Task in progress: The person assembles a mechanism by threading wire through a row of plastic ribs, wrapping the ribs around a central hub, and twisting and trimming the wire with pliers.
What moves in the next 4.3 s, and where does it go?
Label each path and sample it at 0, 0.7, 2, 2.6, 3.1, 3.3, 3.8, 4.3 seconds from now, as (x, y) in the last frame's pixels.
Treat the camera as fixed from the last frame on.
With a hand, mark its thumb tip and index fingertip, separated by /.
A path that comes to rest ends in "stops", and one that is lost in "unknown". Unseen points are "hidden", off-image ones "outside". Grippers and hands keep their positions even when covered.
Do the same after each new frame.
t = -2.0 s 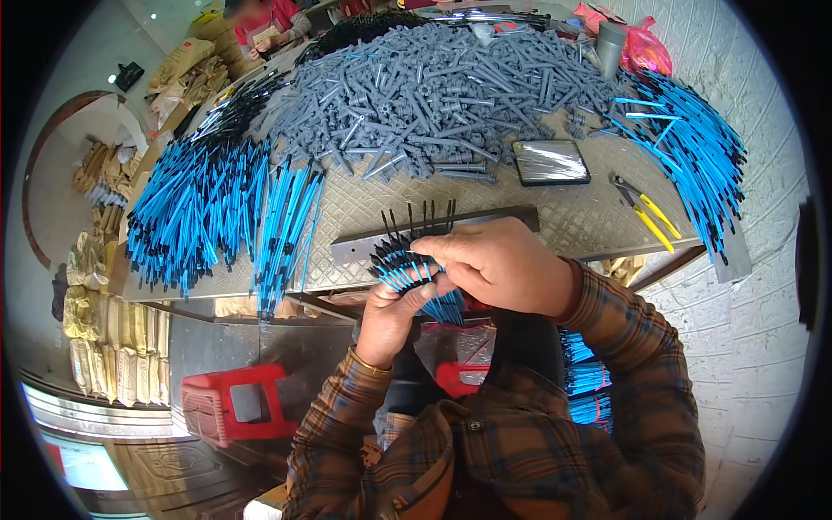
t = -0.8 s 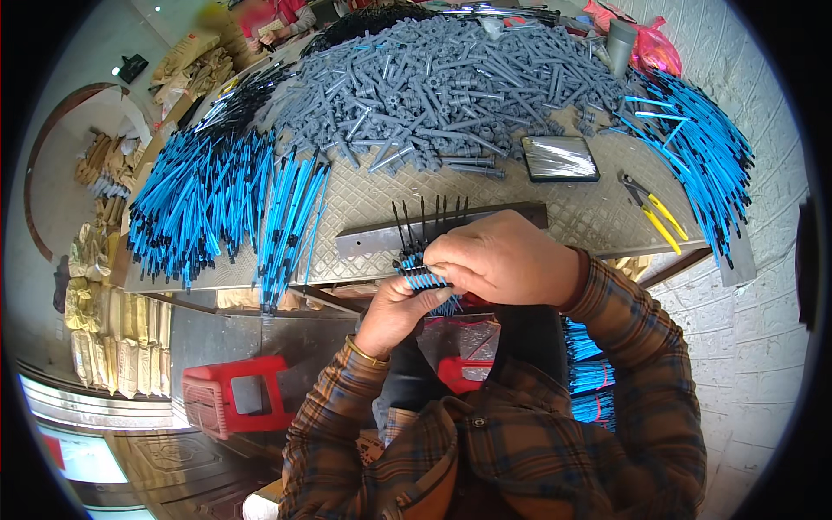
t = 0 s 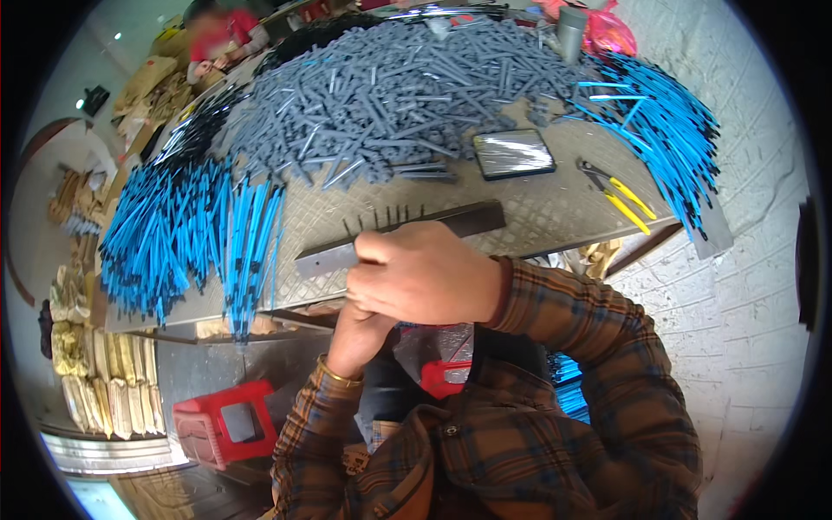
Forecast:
bundle of blue and black ribs: (383, 224) (379, 278) (385, 280) (385, 285) (388, 285) (388, 283) (409, 272) (390, 288)
thin metal wire: (375, 281) (373, 274) (390, 286) (391, 293) (388, 295) (396, 292) (401, 292) (407, 291)
left hand: (405, 300)/(409, 288) (399, 303)/(406, 287) (406, 308)/(416, 293) (407, 310)/(416, 294) (414, 314)/(424, 299) (414, 312)/(425, 297) (429, 310)/(438, 292) (419, 313)/(430, 298)
right hand: (370, 298)/(367, 281) (514, 142)/(515, 138) (437, 269)/(416, 259) (426, 272)/(408, 264) (419, 278)/(391, 258) (415, 275)/(389, 258) (440, 260)/(413, 246) (402, 268)/(383, 257)

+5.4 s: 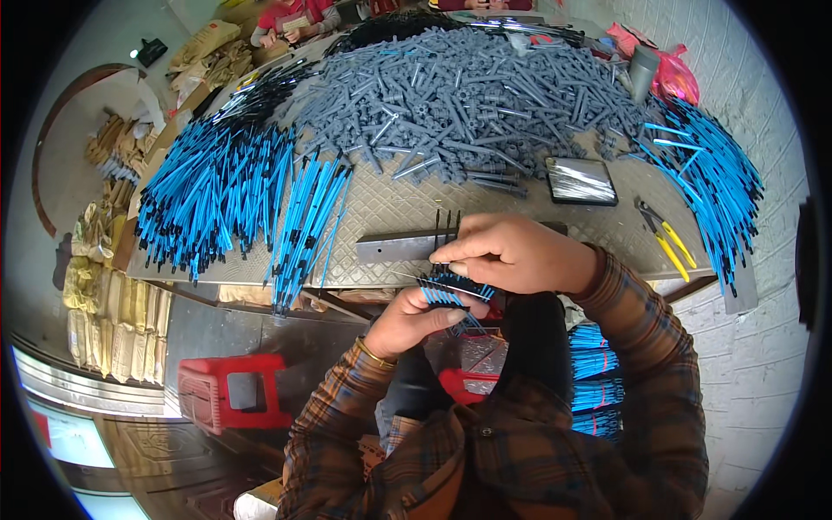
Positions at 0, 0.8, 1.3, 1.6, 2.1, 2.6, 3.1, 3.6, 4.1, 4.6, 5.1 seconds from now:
thin metal wire: (452, 290) (435, 282) (443, 291) (448, 302) (448, 299) (447, 277) (448, 273) (432, 288) (438, 282) (445, 282) (448, 283)
thin metal wire: hidden hidden hidden hidden hidden (456, 250) (450, 256) (449, 268) (449, 257) (448, 255) (456, 257)
left hand: (460, 315)/(477, 303) (450, 313)/(454, 300) (457, 317)/(463, 301) (462, 320)/(471, 304) (467, 318)/(473, 307) (467, 307)/(470, 297) (469, 310)/(481, 297) (462, 317)/(476, 306) (468, 306)/(479, 298) stops
right hand: (468, 265)/(441, 257) (445, 266)/(430, 261) (435, 269)/(430, 262) (432, 275)/(433, 265) (426, 265)/(434, 254) (491, 257)/(499, 252) (490, 259)/(494, 252) (572, 187)/(571, 178) (583, 177)/(585, 174) (570, 188)/(569, 182) (528, 227)/(525, 223)

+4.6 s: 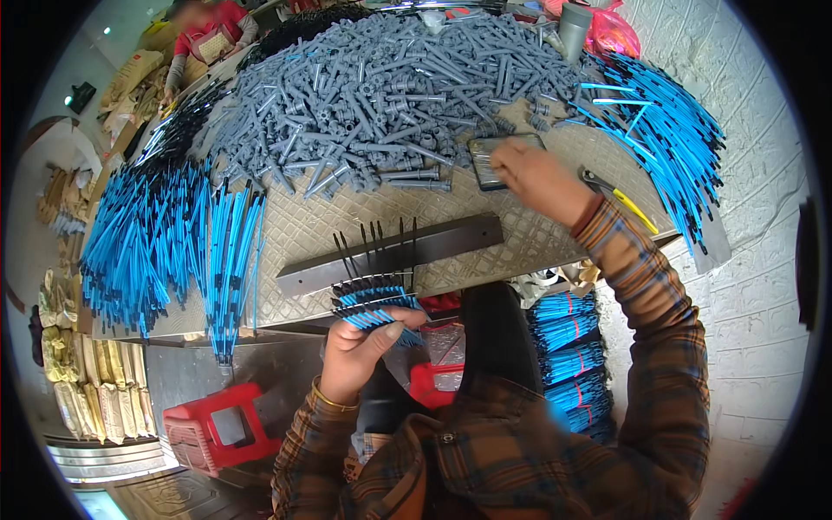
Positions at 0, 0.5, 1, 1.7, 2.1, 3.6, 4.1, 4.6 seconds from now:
bundle of blue and black ribs: (374, 302) (377, 300) (379, 299) (373, 290) (392, 297) (374, 294) (386, 288) (373, 281)
thin metal wire: (369, 277) (378, 277) (380, 277) (373, 266) hidden (360, 273) (361, 258) (362, 242)
thin metal wire: hidden (431, 219) (408, 218) (381, 222) hidden (365, 224) hidden hidden
left hand: (396, 328)/(409, 314) (399, 331)/(411, 315) (401, 330)/(411, 316) (399, 324)/(412, 310) (408, 321)/(417, 312) (398, 329)/(410, 317) (414, 323)/(422, 311) (399, 310)/(408, 301)
right hand: (502, 172)/(500, 165) (458, 225)/(454, 220) (432, 223)/(427, 217) (398, 223)/(393, 218) (398, 222)/(394, 217) (375, 224)/(368, 221) (386, 214)/(385, 209) (412, 221)/(398, 209)

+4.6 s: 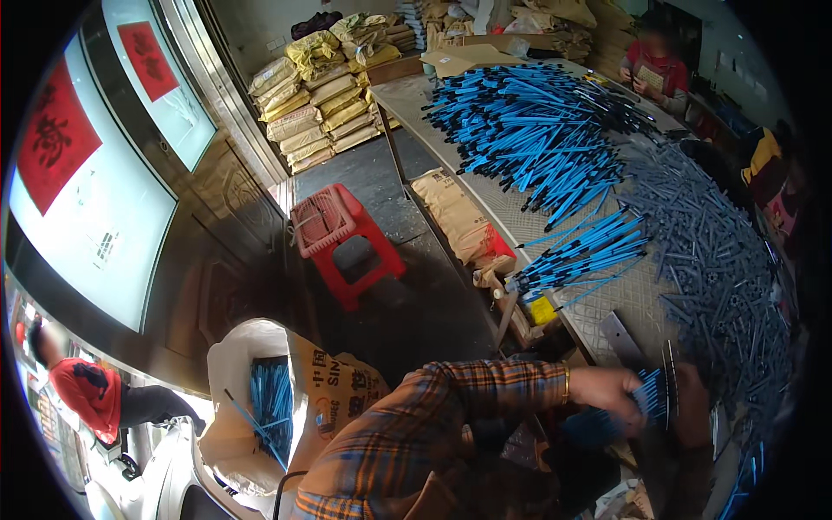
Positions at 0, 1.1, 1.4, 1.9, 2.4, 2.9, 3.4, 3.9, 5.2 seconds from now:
bundle of blue and black ribs: (647, 396) (526, 451) (528, 462) (570, 450) (564, 433) (563, 429) (557, 421) (550, 420) (556, 439)
thin metal wire: hidden (534, 453) (541, 450) (606, 442) (603, 423) (598, 417) (597, 396) (589, 395) hidden
left hand: (636, 426)/(640, 427) (505, 493)/(504, 485) (525, 492)/(538, 477) (573, 465)/(584, 453) (580, 441)/(589, 422) (577, 433)/(585, 425) (557, 397)/(564, 377) (565, 377)/(564, 374) (669, 334)/(675, 335)
right hand: (669, 390)/(672, 375) (528, 481)/(524, 457) (489, 488)/(482, 459) (519, 461)/(543, 433) (525, 434)/(559, 418) (532, 431)/(538, 425) (541, 423)/(540, 418) (531, 422)/(532, 416) (548, 434)/(550, 428)

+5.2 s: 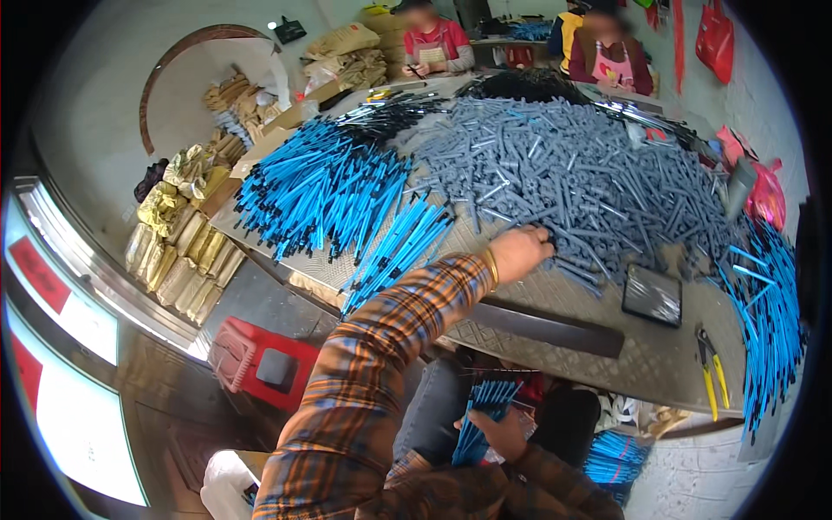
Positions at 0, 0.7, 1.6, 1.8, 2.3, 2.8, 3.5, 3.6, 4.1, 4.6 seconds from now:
bundle of blue and black ribs: (485, 413) (481, 414) (457, 408) (455, 408) (452, 407) (465, 406) (457, 405) (457, 405) (447, 404) (447, 409)
grey plastic hub: (547, 242) hidden (417, 352) (418, 361) (419, 363) (432, 369) (428, 358) (428, 359) (414, 358) (415, 362)
left hand: (533, 257)/(540, 253) (538, 244)/(539, 238) (405, 337)/(421, 333) (408, 347)/(424, 344) (411, 350)/(430, 349) (429, 357)/(445, 352) (435, 379)/(437, 344) (435, 381)/(437, 347) (418, 380)/(420, 352) (416, 383)/(418, 354)
right hand: (472, 413)/(471, 408) (462, 415)/(461, 412) (442, 415)/(440, 411) (438, 414)/(436, 410) (436, 415)/(437, 410) (448, 409)/(450, 404) (444, 407)/(449, 406) (444, 408)/(450, 408) (432, 413)/(432, 410) (433, 415)/(432, 409)

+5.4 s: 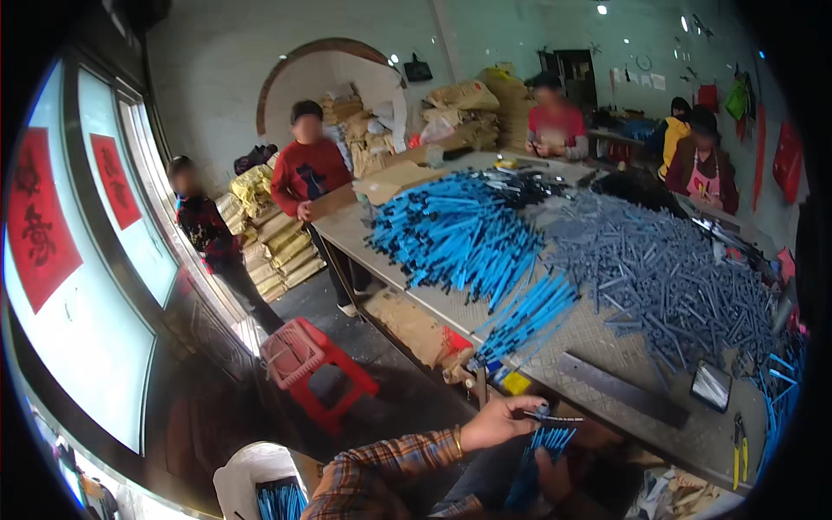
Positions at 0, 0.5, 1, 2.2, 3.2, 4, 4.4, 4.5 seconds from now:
bundle of blue and black ribs: (542, 455) (537, 450) (534, 451) (528, 462) (544, 458) (560, 458) (555, 464) (554, 463)
grey plastic hub: (541, 411) (538, 410) (536, 409) (539, 419) (542, 418) (561, 412) (566, 422) (563, 420)
left hand: (535, 425)/(546, 404) (531, 429)/(542, 404) (531, 425)/(542, 400) (533, 436)/(542, 419) (536, 432)/(551, 416) (556, 430)/(569, 416) (560, 439)/(574, 430) (559, 436)/(570, 428)
right hand: (534, 451)/(532, 447) (532, 448)/(521, 446) (532, 451)/(518, 452) (526, 458)/(515, 463) (543, 455)/(529, 443) (557, 456)/(548, 450) (554, 457)/(540, 466) (555, 456)/(541, 463)

